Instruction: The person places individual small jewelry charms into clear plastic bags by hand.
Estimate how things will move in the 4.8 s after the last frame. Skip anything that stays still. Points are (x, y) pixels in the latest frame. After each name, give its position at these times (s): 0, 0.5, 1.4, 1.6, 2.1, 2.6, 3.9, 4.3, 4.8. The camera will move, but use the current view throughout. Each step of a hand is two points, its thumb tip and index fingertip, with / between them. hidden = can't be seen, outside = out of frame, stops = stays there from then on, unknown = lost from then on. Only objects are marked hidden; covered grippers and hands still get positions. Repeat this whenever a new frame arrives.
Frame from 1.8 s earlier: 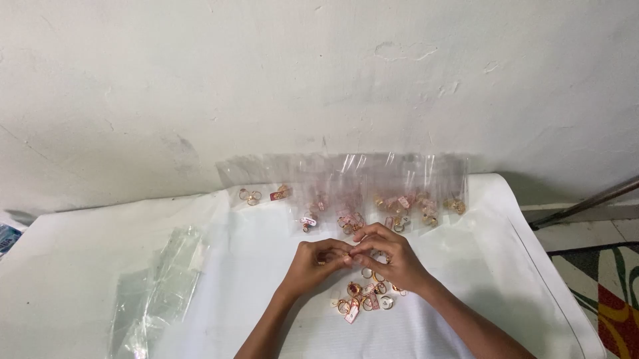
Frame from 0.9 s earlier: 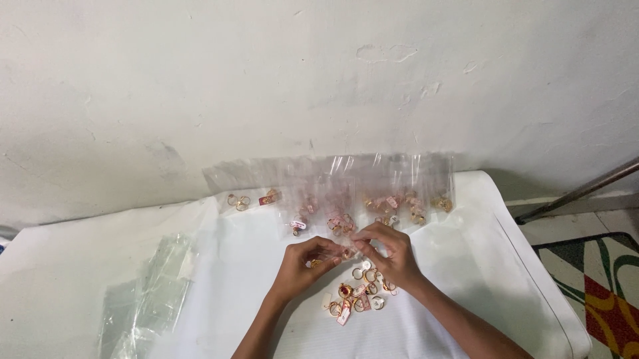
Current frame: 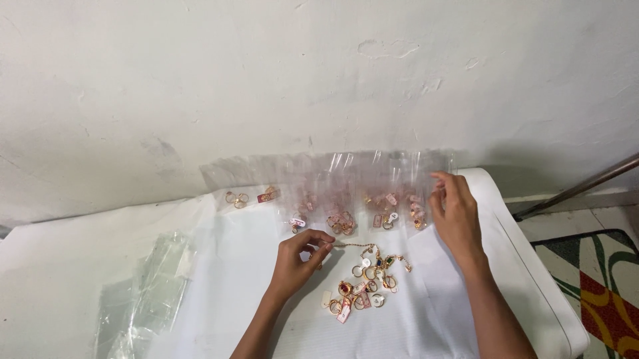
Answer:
clear plastic bag with jewelry: (429, 194) (410, 184) stops
gold oval pendant: (309, 260) (309, 260) (309, 260) (309, 260) (301, 264) (305, 226) (305, 215) (310, 214) (307, 220)
small clear plastic bag: hidden hidden hidden (167, 247) (213, 215) (282, 224) (304, 236) (307, 239) (306, 252)
left hand: (331, 249)/(332, 241) (302, 233)/(304, 228) (219, 240)/(204, 226) (221, 241)/(210, 226) (222, 212)/(186, 210) (282, 224)/(266, 210) (299, 235)/(298, 226) (303, 240)/(301, 224) (307, 244)/(309, 230)
right hand: (436, 195)/(433, 176) (414, 232)/(414, 231) (367, 235)/(364, 230) (342, 254)/(338, 250) (313, 270)/(312, 258) (318, 229)/(314, 221) (320, 233)/(320, 230) (331, 222)/(332, 213) (327, 225)/(324, 223)

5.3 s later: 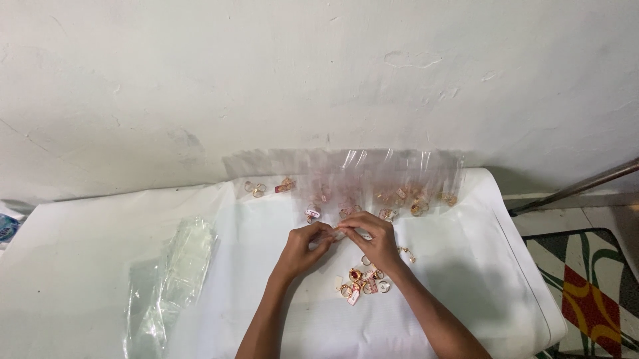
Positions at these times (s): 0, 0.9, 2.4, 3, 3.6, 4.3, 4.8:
gold oval pendant: (339, 228) (358, 207) (327, 195) (314, 212) (313, 252) hidden hidden
small clear plastic bag: (333, 242) (335, 239) (317, 223) (316, 243) (319, 239) (315, 225) (257, 216)
left hand: (332, 241)/(332, 233) (329, 234)/(329, 231) (311, 226)/(303, 212) (313, 231)/(307, 218) (313, 229)/(307, 220) (319, 234)/(306, 216) (256, 220)/(231, 217)
right hand: (343, 227)/(341, 225) (364, 208)/(366, 199) (333, 199)/(329, 191) (319, 212)/(314, 206) (316, 221)/(312, 216) (333, 219)/(326, 212) (381, 198)/(376, 193)

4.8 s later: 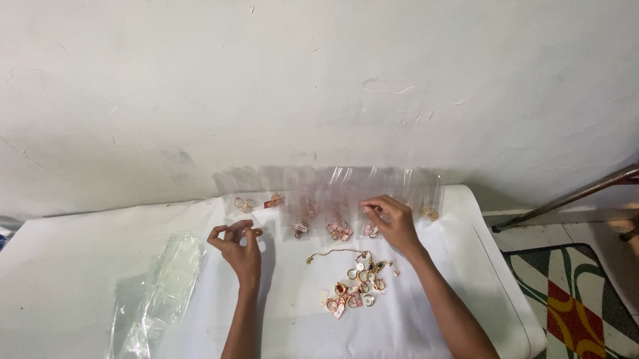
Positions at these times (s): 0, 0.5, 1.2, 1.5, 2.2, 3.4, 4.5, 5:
gold oval pendant: hidden (265, 219) (283, 218) stops
small clear plastic bag: (250, 225) (261, 205) (281, 204) stops
ring with white tag: (354, 271) (354, 271) (354, 271) (354, 268) (350, 248) (351, 238) (347, 235) (342, 242)
small clear plastic bag: hidden hidden hidden (190, 251) (223, 209) (319, 238) (329, 267) (331, 267)
left hand: (249, 230)/(226, 227) (261, 221)/(238, 207) (253, 214)/(243, 206) (225, 250)/(210, 235) (211, 221)/(218, 208) (311, 232)/(293, 218) (328, 251)/(329, 233) (328, 252)/(330, 234)
right hand: (366, 209)/(362, 205) (380, 211)/(376, 208) (361, 255)/(355, 254) (354, 274)/(351, 267) (347, 247)/(342, 241) (350, 236)/(348, 227) (348, 234)/(347, 227) (343, 245)/(341, 240)

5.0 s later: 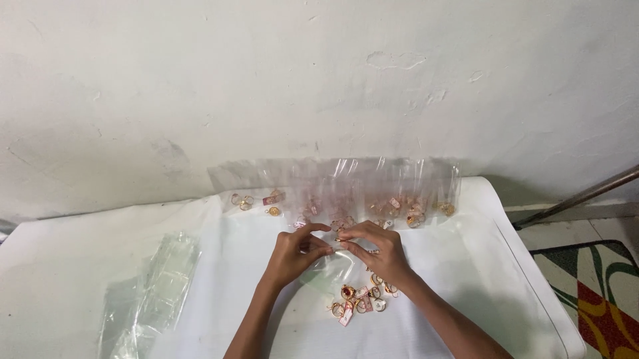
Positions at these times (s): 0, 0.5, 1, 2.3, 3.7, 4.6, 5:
ring with white tag: (341, 238) (339, 242) (338, 241) (377, 218) (343, 249) (265, 208) (273, 211)
small clear plastic bag: (332, 269) (333, 269) (334, 266) (340, 249) (334, 245) (255, 201) (267, 198)
left hand: (328, 251)/(329, 231) (328, 250)/(329, 234) (328, 249)/(329, 242) (327, 249)/(328, 240) (328, 244)/(328, 232) (247, 217)/(235, 203) (261, 223)/(232, 198)
right hand: (344, 243)/(342, 237) (344, 244)/(342, 241) (344, 247)/(343, 243) (385, 211)/(372, 200) (342, 244)/(341, 236) (357, 229)/(356, 211) (359, 226)/(354, 214)

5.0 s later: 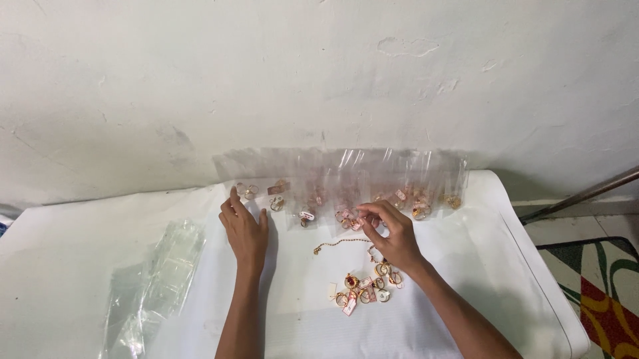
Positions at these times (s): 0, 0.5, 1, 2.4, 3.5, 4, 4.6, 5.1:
chunky gold ring: (351, 281) (351, 281) (351, 278) (367, 227) (354, 230) (327, 226) (339, 233) (353, 230)
small clear plastic bag: hidden hidden (176, 245) (218, 197) (338, 225) (343, 231) (342, 238) (342, 233)
left hand: (263, 215)/(234, 190) (254, 205)/(230, 183) (208, 247)/(194, 229) (213, 197)/(201, 191) (335, 238)/(335, 215) (334, 234)/(324, 224) (335, 238)/(334, 232) (350, 249)/(338, 231)
right hand: (362, 220)/(358, 207) (355, 255)/(354, 250) (354, 276)/(349, 275) (363, 222)/(363, 212) (353, 230)/(345, 224) (351, 232)/(341, 224) (342, 244)/(341, 228) (357, 228)/(352, 220)

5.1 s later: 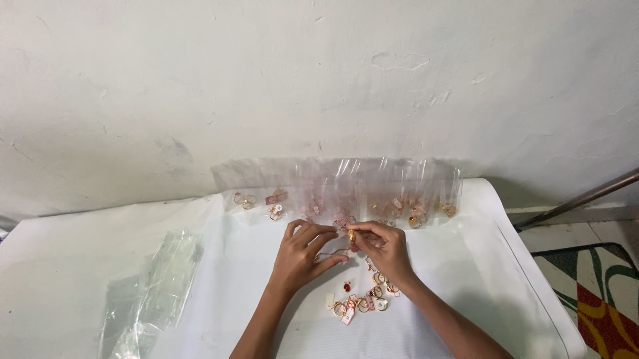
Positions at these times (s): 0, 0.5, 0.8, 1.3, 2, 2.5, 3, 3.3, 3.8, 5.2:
chunky gold ring: (351, 236) (343, 234) (348, 227) (353, 221) (346, 229) (340, 234) (354, 220) (349, 228) (342, 236) (334, 230)
small clear plastic bag: (340, 239) (339, 243) (337, 236) (332, 226) (327, 234) (335, 247) (338, 241) (339, 253) (343, 250) (335, 234)
left hand: (348, 255)/(337, 238) (345, 248)/(337, 242) (334, 239)/(331, 239) (323, 229)/(323, 221) (316, 227)/(306, 219) (331, 237)/(339, 232) (325, 235)/(328, 230) (327, 237)/(333, 231) (336, 244)/(337, 238) (331, 239)/(330, 240)
right hand: (355, 235)/(350, 227) (349, 235)/(343, 225) (354, 229)/(350, 220) (359, 225)/(358, 214) (350, 235)/(348, 222) (344, 241)/(343, 229) (358, 226)/(357, 215) (351, 233)/(353, 221) (347, 239)/(346, 233) (360, 228)/(356, 224)

